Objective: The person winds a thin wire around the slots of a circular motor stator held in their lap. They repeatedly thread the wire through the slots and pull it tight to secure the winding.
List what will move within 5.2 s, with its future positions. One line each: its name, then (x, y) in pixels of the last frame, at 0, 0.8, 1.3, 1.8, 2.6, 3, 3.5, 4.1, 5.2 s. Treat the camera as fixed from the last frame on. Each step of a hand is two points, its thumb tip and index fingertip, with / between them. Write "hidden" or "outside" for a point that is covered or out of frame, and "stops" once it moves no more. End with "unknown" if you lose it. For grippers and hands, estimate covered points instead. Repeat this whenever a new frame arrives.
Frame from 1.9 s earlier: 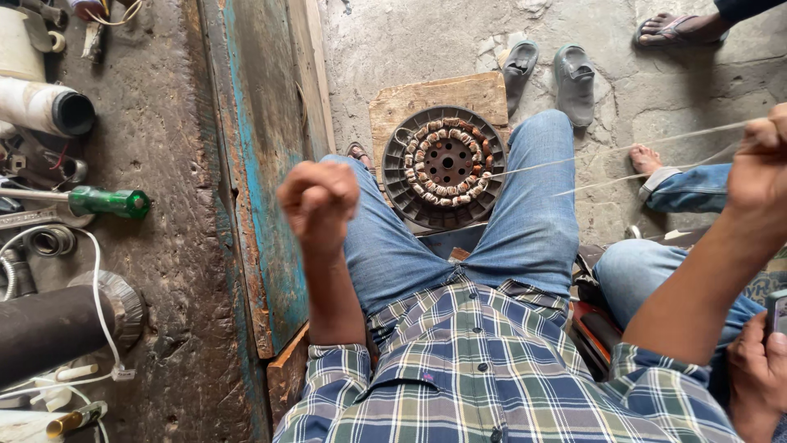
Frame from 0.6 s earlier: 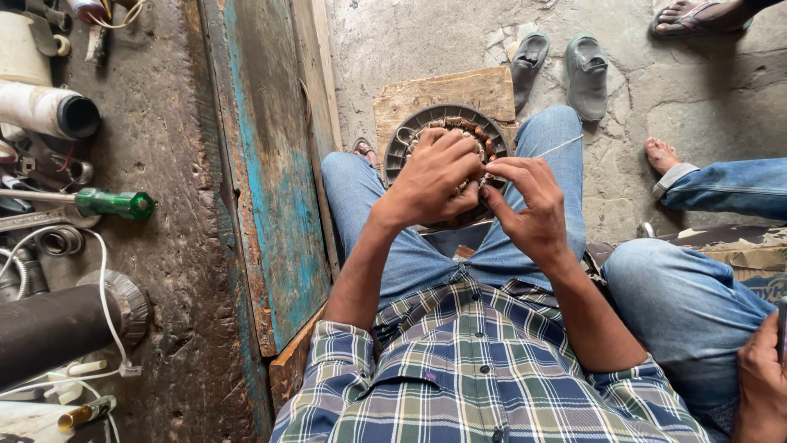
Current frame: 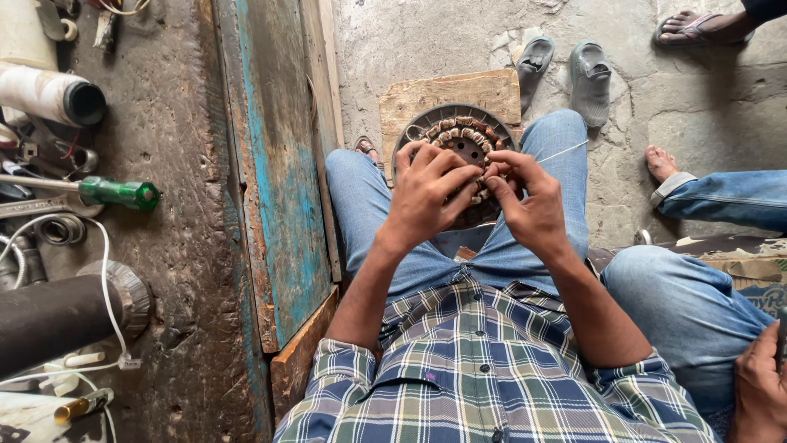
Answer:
thin white winding thread: (553, 155) (539, 167) (621, 160) (563, 174) (544, 177) (563, 174) (561, 175) (560, 173) (617, 167)
left hand: (472, 189)/(476, 174) (446, 202)/(444, 218) (406, 173)/(407, 193) (476, 221)/(467, 170) (476, 216)/(470, 171) (478, 212)/(470, 167) (486, 188)/(483, 181) (482, 179)/(478, 171) (473, 219)/(461, 168)
right hand: (487, 182)/(490, 156) (499, 228)/(494, 200) (761, 114)/(773, 103) (480, 188)/(482, 170) (503, 181)/(502, 160) (488, 186)/(476, 164) (494, 185)/(502, 180) (485, 190)/(492, 165) (774, 122)/(769, 102)

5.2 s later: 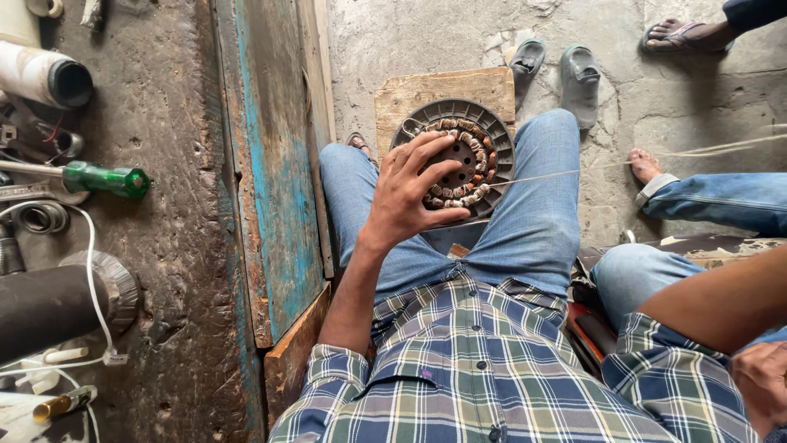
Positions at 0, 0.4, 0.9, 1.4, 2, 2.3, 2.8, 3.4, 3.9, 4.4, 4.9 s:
thin white winding thread: (609, 166) (521, 173) (535, 139) (540, 159) (549, 156) (546, 157) (543, 158) (473, 181) (540, 187) (576, 181) (491, 182)
left hand: (467, 215)/(457, 164) (486, 203)/(457, 169) (480, 190)/(459, 179) (495, 201)/(459, 182) (476, 208)/(462, 179) (476, 209)/(461, 179) (485, 184)/(488, 171) (416, 155)/(408, 184) (233, 161)/(276, 195) (454, 212)/(444, 158) (468, 207)/(456, 155)
right hand: (760, 124)/(756, 105) (539, 166)/(551, 153) (480, 180)/(474, 160) (604, 159)/(616, 147) (482, 180)/(478, 161) (489, 179)/(482, 155) (493, 182)/(498, 167) (478, 204)/(482, 176) (715, 173)/(707, 159) (696, 118)/(708, 114) (482, 185)/(472, 163)

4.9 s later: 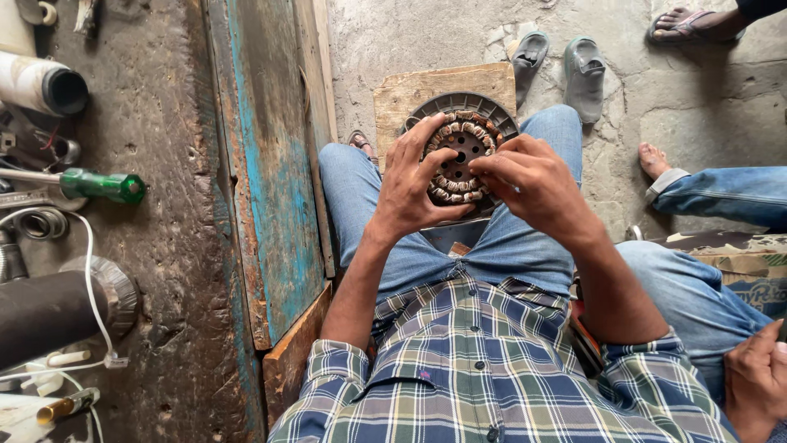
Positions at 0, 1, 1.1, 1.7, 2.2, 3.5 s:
thin white winding thread: (492, 180) (568, 183) (574, 183) (559, 181) (555, 178) (512, 177)
left hand: (468, 205)/(455, 153) (474, 190)/(472, 160) (469, 182)/(471, 162) (478, 188)/(483, 175) (486, 177)/(475, 180) (454, 113)/(422, 83)
right hand: (482, 183)/(471, 161) (485, 188)/(491, 162) (482, 185)/(484, 165) (487, 187)/(490, 162) (475, 201)/(481, 164) (471, 187)/(470, 170)

